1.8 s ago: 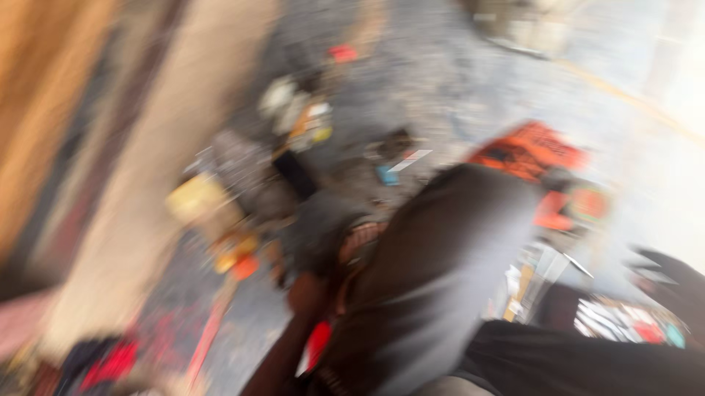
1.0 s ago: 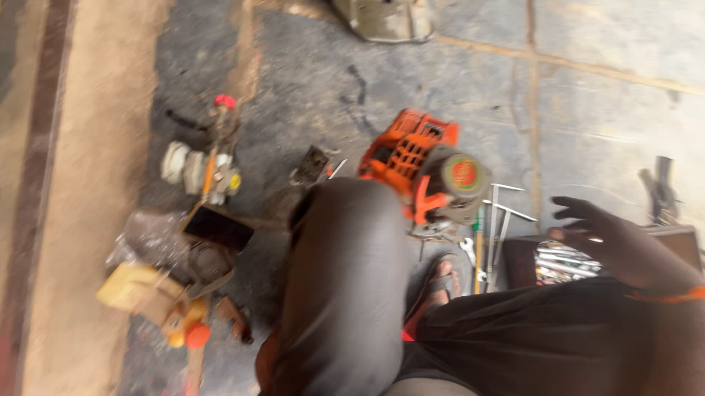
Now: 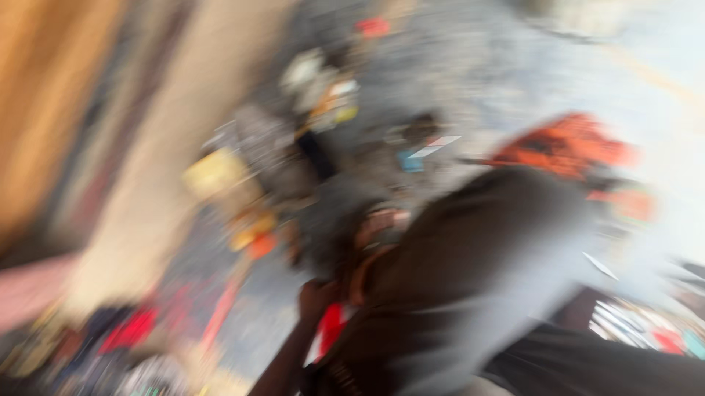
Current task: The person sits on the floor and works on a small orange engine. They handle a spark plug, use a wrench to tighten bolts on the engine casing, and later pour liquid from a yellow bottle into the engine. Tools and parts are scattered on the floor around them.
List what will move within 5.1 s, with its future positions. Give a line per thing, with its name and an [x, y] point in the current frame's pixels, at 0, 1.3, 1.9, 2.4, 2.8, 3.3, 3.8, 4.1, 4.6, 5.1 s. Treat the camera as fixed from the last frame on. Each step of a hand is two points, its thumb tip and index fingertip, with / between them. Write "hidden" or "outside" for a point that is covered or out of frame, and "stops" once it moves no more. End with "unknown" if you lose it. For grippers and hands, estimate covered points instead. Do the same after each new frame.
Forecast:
handful of small metal bolts: hidden [678, 159] hidden hidden hidden [628, 112] [623, 105] [618, 102] [617, 104] [615, 113]
left hand: [339, 277]/[333, 283] [676, 155]/[656, 177] [704, 89]/[646, 99] outside/[660, 105] [687, 44]/[652, 107] [631, 5]/[661, 85] [626, 2]/[651, 80] [617, 6]/[648, 79] [609, 7]/[649, 79] [615, 10]/[645, 85]

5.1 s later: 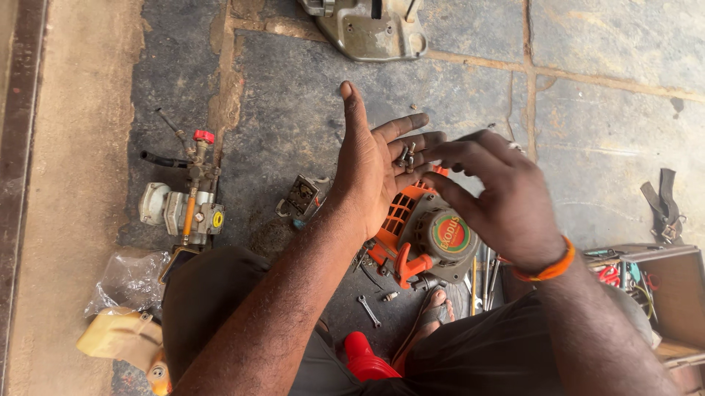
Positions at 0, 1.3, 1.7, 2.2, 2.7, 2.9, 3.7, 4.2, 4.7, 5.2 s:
small orange engine with grey recoil starter: [424, 224] [424, 224] [424, 224] [409, 226] [401, 228] [405, 234] [409, 243] [408, 233] [423, 230] [420, 219]
handful of small metal bolts: [405, 157] hidden hidden hidden hidden hidden outside [333, 232] hidden hidden
left hand: [344, 90]/[426, 118] [407, 135]/[389, 141] [415, 137]/[391, 143] [410, 132]/[399, 148] [368, 121]/[365, 139] [343, 144]/[345, 156] outside/[120, 301] [365, 215]/[356, 219] [393, 253]/[396, 232] [391, 256]/[391, 243]
right hand: [428, 183]/[432, 157] [414, 250]/[405, 242] [413, 250]/[401, 236] [410, 249]/[393, 230] [419, 243]/[404, 231] [417, 238]/[406, 227] [409, 222]/[417, 211] [412, 228]/[405, 218] [440, 281]/[440, 214] [438, 276]/[445, 197]

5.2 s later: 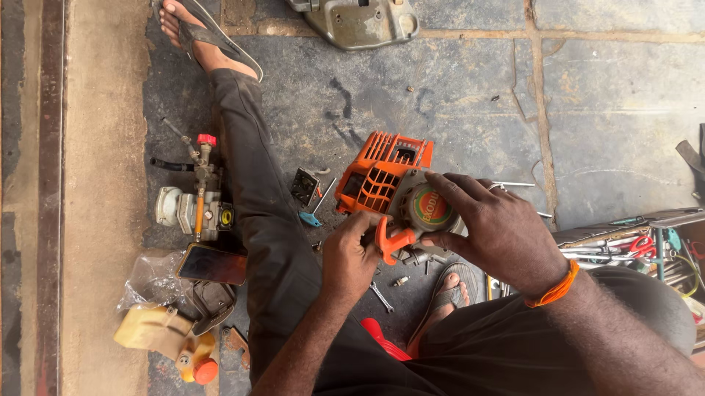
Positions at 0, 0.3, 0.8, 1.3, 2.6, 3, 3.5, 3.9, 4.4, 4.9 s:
handful of small metal bolts: hidden hidden hidden hidden hidden [355, 254] [375, 303] [387, 317] [387, 307] [384, 296]
left hand: [385, 236]/[383, 222] [387, 242]/[392, 216] [395, 236]/[388, 223] [391, 240]/[388, 214] [395, 233]/[387, 223] [351, 230]/[365, 212] [358, 281]/[385, 260] [378, 290]/[394, 281] [384, 276]/[402, 284] [383, 268]/[397, 276]
right hand: [423, 248]/[424, 169] [427, 247]/[427, 174] [429, 245]/[428, 175] [430, 248]/[431, 179] [433, 247]/[435, 182] [431, 248]/[435, 177] [410, 311]/[393, 290] [402, 320]/[394, 295] [466, 246]/[469, 234] [447, 259]/[456, 245]

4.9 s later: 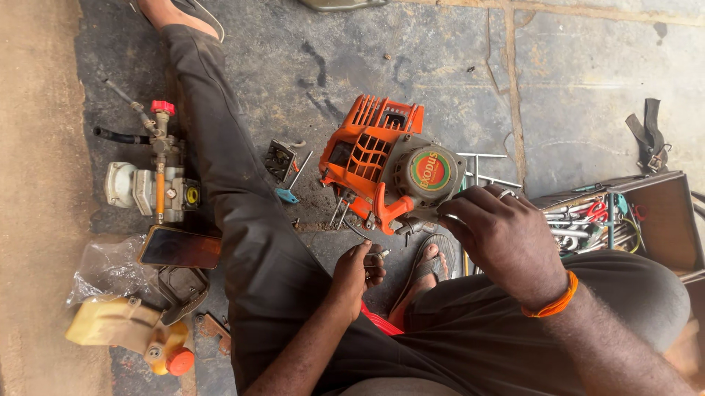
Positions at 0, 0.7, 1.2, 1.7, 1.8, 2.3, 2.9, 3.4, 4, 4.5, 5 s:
left hand: [366, 243]/[379, 250] [364, 243]/[376, 248] [361, 241]/[372, 247] [360, 241]/[370, 246] [360, 241]/[370, 246] [365, 261]/[375, 249] [346, 255]/[351, 249] [334, 255]/[339, 249] [196, 267]/[167, 243] [216, 275]/[181, 251] [213, 267]/[211, 259]
right hand: [441, 228]/[450, 213] [438, 230]/[444, 205] [441, 225]/[441, 206] [434, 225]/[443, 211] [432, 225]/[444, 208] [433, 226]/[443, 209] [581, 310]/[615, 267] [481, 338]/[485, 333] [489, 271]/[497, 264] [525, 297]/[533, 287] [527, 289]/[536, 277]

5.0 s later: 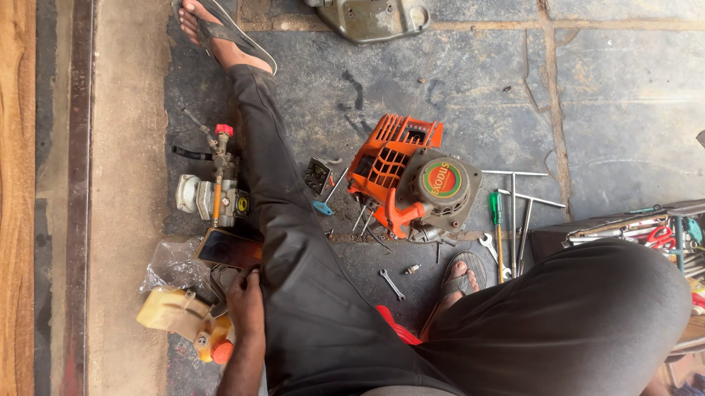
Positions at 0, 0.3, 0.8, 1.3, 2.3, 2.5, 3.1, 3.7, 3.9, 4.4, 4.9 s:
left hand: [255, 269]/[254, 262] [305, 278]/[309, 257] [429, 319]/[422, 250] [395, 256]/[388, 229] [407, 223]/[391, 201] [415, 216]/[395, 201] [413, 214]/[402, 206] [412, 216]/[401, 205] stops
right hand: [567, 315]/[579, 303] [581, 293]/[596, 276] [448, 332]/[428, 300] [499, 179]/[486, 164] [475, 180]/[487, 172] [473, 182]/[488, 172] [490, 185]/[486, 174] [473, 172]/[492, 179] [481, 182]/[492, 169] [477, 182]/[494, 174] [483, 182]/[493, 170]

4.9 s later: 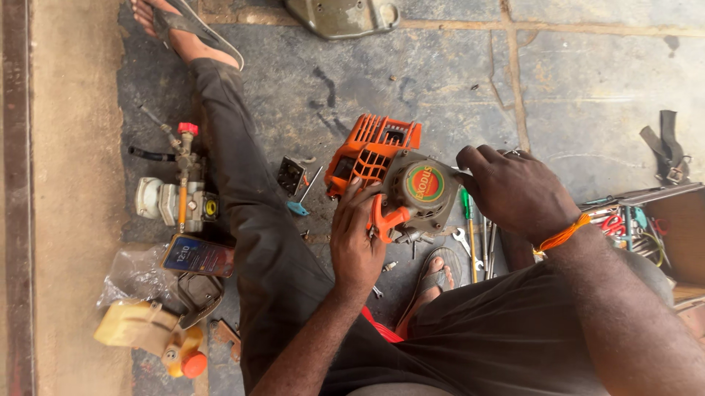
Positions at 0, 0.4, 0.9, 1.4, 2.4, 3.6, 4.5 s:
right hand: [457, 178]/[467, 166] [454, 177]/[469, 173] [452, 176]/[467, 168] [450, 175]/[464, 166] [452, 178]/[467, 179] [456, 193]/[470, 186] [436, 233]/[442, 219]

